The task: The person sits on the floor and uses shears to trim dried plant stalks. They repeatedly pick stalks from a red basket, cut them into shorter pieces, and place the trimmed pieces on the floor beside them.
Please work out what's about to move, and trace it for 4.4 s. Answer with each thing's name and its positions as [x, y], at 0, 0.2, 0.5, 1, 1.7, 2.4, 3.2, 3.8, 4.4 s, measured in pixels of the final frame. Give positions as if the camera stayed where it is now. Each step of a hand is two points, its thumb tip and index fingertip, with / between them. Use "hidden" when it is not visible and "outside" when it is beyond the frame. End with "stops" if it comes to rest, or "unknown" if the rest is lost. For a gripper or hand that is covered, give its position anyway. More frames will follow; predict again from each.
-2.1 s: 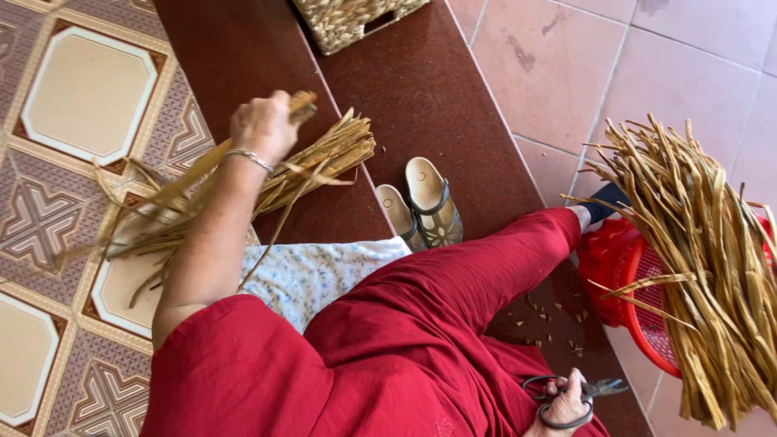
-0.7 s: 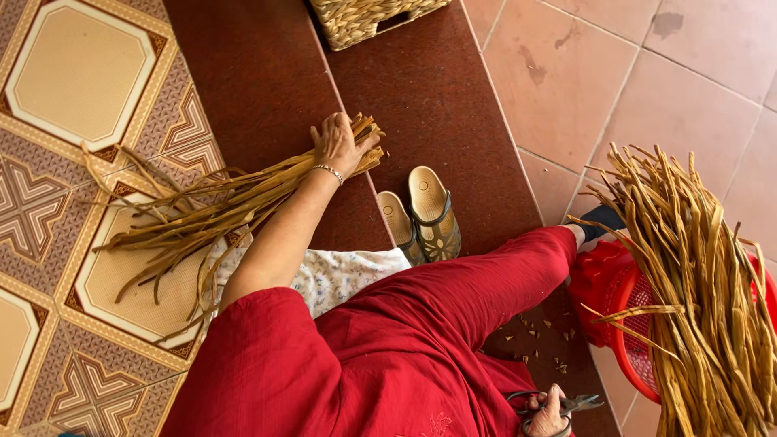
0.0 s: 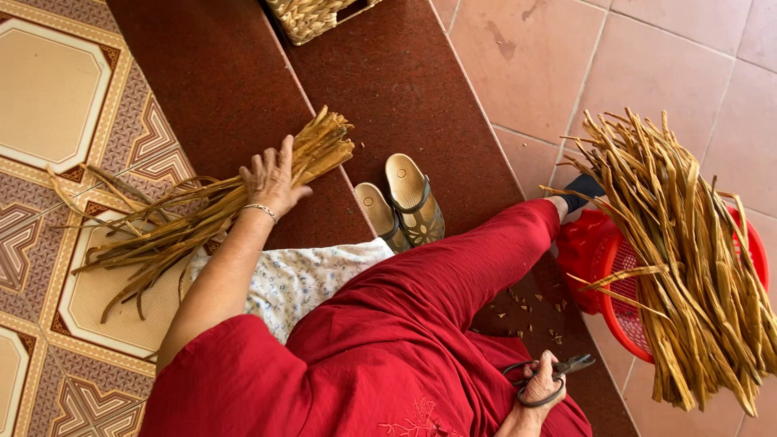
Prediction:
black metal shears: [552, 373] [547, 373] [529, 352] [533, 350] [547, 348] [564, 351] [587, 355] [601, 362] [558, 352]
small bunch of dried stalks: hidden hidden hidden hidden [621, 280] [631, 280] [649, 243] [645, 275] [525, 327]
left hand: [310, 195]/[290, 134] [302, 185]/[288, 139] [306, 185]/[276, 118] [550, 266]/[568, 245] [576, 270]/[575, 268] [599, 284]/[622, 272] [653, 285]/[655, 281] [622, 287]/[629, 274] [489, 356]/[516, 342]
right hand: [548, 353]/[547, 355] [540, 353]/[539, 352] [522, 338]/[521, 336] [533, 338]/[522, 333] [549, 338]/[542, 327] [575, 342]/[570, 334] [589, 339]/[596, 341] [602, 345]/[605, 343] [539, 332]/[553, 327]

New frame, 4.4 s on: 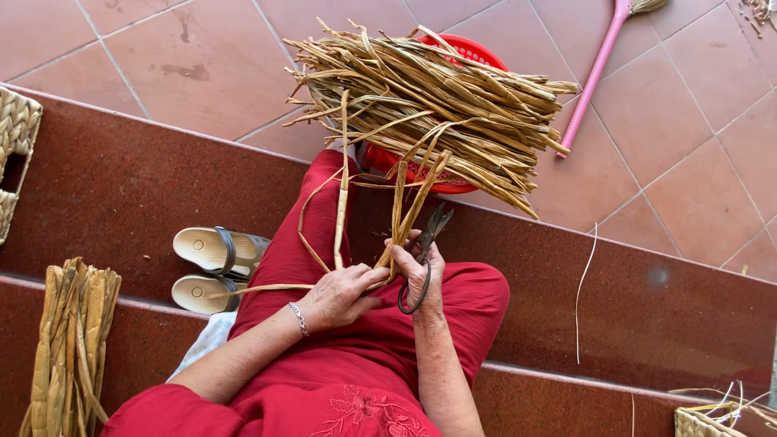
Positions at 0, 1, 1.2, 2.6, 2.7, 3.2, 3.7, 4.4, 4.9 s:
black metal shears: [424, 246] [393, 285] [398, 287] [411, 286] [411, 287] [415, 285] [432, 282] [456, 278] [444, 276]
small bunch of dried stalks: [382, 255] [358, 266] [356, 265] [364, 276] [364, 277] [366, 277] [378, 276] [390, 277] [385, 268]
left hand: [377, 302]/[383, 274] [385, 228]/[386, 218] [387, 231]/[387, 227] [395, 249]/[399, 246] [397, 248]/[402, 245] [400, 255]/[404, 256] [413, 270]/[418, 250] [413, 278]/[413, 266] [408, 261]/[404, 251]
right hand: [397, 248]/[406, 232] [370, 281]/[379, 271] [381, 284]/[384, 268] [403, 288]/[402, 262] [405, 288]/[400, 267] [411, 287]/[406, 271] [407, 269]/[416, 259] [437, 267]/[432, 250] [424, 265]/[423, 256]

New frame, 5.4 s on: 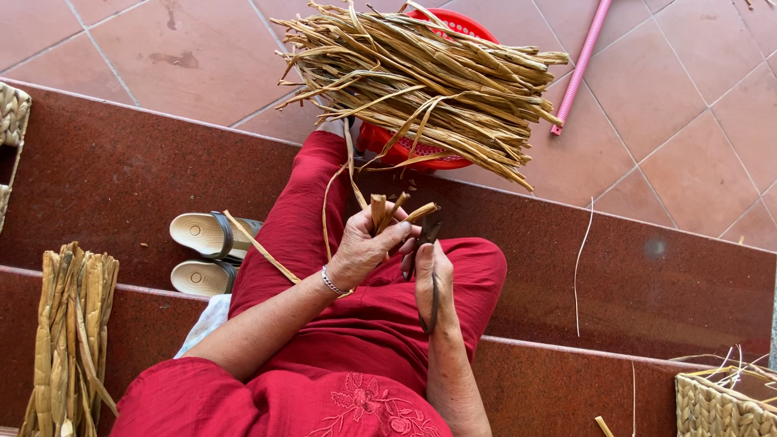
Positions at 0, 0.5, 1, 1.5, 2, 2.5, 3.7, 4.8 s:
black metal shears: [429, 252] [424, 249] [424, 248] [448, 254] [444, 249] [423, 249] [421, 245] [453, 224]
small bunch of dried stalks: [374, 240] [373, 241] [373, 240] [378, 246] [381, 248] [373, 241] [373, 246] outside
left hand: [404, 225]/[406, 219] [405, 231]/[403, 224] [403, 231]/[404, 222] [409, 234]/[407, 222] [411, 246]/[408, 229] [400, 224]/[402, 220] [404, 228]/[407, 225] [213, 214]/[221, 222]
right hand: [429, 245]/[407, 233] [421, 248]/[408, 255] [424, 249]/[404, 250] [427, 243]/[426, 234] [419, 236]/[422, 234] [418, 245]/[404, 234] [415, 242]/[404, 243] [464, 198]/[437, 214]

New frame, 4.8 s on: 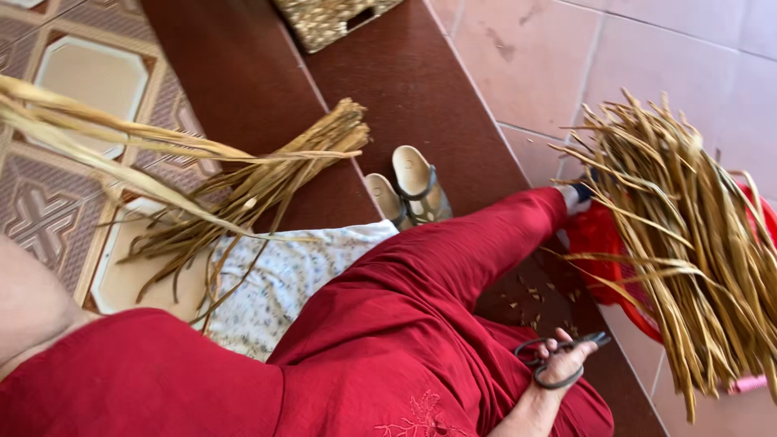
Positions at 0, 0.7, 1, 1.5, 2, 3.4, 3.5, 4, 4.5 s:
black metal shears: [565, 352] [561, 356] [549, 363] [530, 350] [529, 340] [560, 328] [560, 328] [568, 362] [541, 351]
small bunch of dried stalks: [140, 152] [249, 187] hidden hidden hidden hidden hidden hidden hidden
small bunch of dried stalks: hidden hidden hidden hidden hidden [547, 313] [542, 312] [564, 333] [547, 318]
left hand: [453, 173]/[443, 180] [342, 117]/[324, 115] [347, 115]/[326, 114] [497, 201]/[503, 197] [614, 268]/[634, 226] [545, 308]/[549, 294] [573, 279]/[596, 274] [620, 236]/[625, 231] [583, 306]/[569, 309]
right hand: [599, 347]/[559, 331] [590, 345]/[553, 334] [575, 351]/[541, 339] [541, 335]/[530, 331] [538, 329]/[525, 320] [554, 308]/[562, 306] [555, 308]/[561, 307] [562, 343]/[566, 339] [532, 333]/[537, 328]

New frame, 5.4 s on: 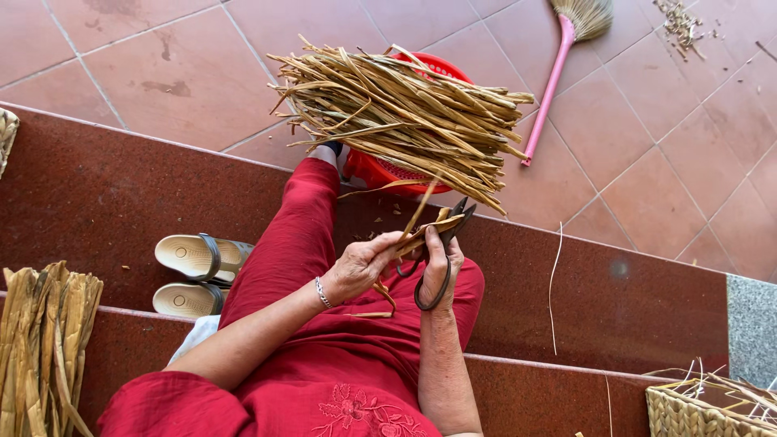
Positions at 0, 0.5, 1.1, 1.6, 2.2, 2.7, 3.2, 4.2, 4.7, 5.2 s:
black metal shears: [441, 245] [437, 247] [411, 250] [403, 256] [398, 257] [418, 254] [397, 260] [400, 261] [400, 262] [411, 266]
small bunch of dried stalks: [404, 245] [394, 255] [382, 255] [381, 258] [377, 259] [358, 249] [353, 250] stops
left hand: [394, 251]/[406, 236] [376, 270]/[394, 261] [379, 252]/[390, 238] [390, 261]/[392, 249] [392, 259]/[387, 244] [364, 233]/[379, 226] [364, 233]/[377, 237] [368, 243]/[370, 237] [366, 245]/[369, 241] [366, 237]/[370, 232]
right hand: [433, 230]/[426, 229] [429, 228]/[420, 229] [400, 235]/[400, 229] [391, 238]/[395, 230] [384, 239]/[385, 229] [412, 240]/[403, 233] [391, 252]/[379, 247] [394, 254]/[382, 264] [395, 257]/[382, 258] [392, 252]/[391, 250]

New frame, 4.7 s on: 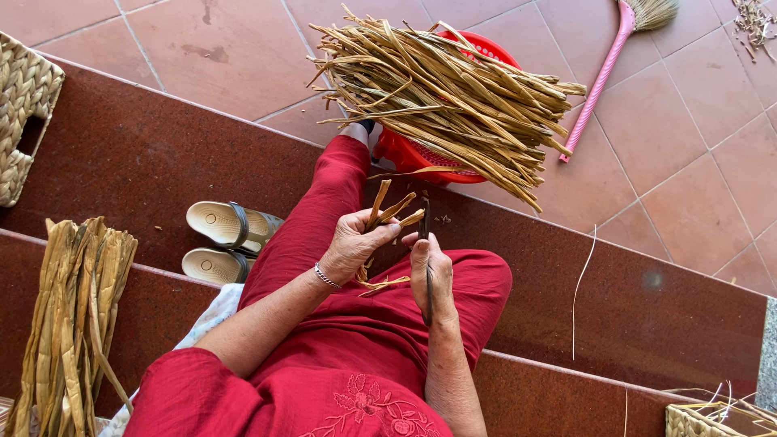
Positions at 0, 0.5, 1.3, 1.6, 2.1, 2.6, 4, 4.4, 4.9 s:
black metal shears: [426, 249] [438, 254] [450, 256] [422, 256] stops
small bunch of dried stalks: [374, 237] [377, 235] [380, 240] [381, 241] [383, 246] [382, 248] [388, 251] stops
left hand: [393, 228]/[396, 225] [394, 220]/[398, 215] [394, 225]/[394, 224] [394, 227]/[394, 228] [397, 230]/[396, 234] [398, 234]/[396, 236] [397, 241]/[402, 244] stops
right hand: [423, 243]/[406, 243] [420, 238]/[418, 235] [439, 240]/[431, 229] [412, 245]/[411, 235] [420, 246]/[404, 251] [423, 247]/[408, 249] [418, 252]/[409, 255] stops

